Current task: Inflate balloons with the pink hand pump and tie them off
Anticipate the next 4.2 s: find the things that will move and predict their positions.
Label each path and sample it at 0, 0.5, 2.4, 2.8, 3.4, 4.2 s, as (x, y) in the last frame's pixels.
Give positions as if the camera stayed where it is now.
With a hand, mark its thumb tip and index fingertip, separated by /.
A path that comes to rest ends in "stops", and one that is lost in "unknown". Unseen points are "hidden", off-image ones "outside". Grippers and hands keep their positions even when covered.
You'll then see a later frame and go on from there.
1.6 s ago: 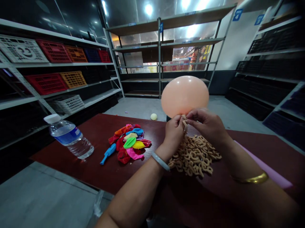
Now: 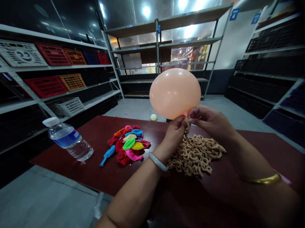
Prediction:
uninflated pinkish-red balloon: (145, 144) (145, 144) (136, 145) (150, 126) (188, 117) hidden
pink hand pump: (285, 179) (285, 179) (285, 179) (285, 179) (285, 179) (237, 136)
left hand: (189, 120)/(188, 127) (192, 119)/(190, 128) (190, 125)/(188, 137) (178, 120)/(183, 121) (192, 126)/(194, 134) (165, 115)/(167, 115)
right hand: (188, 121)/(189, 118) (195, 112)/(197, 114) (146, 148)/(147, 144) (162, 118)/(162, 119) (191, 111)/(192, 111) (232, 139)/(235, 129)

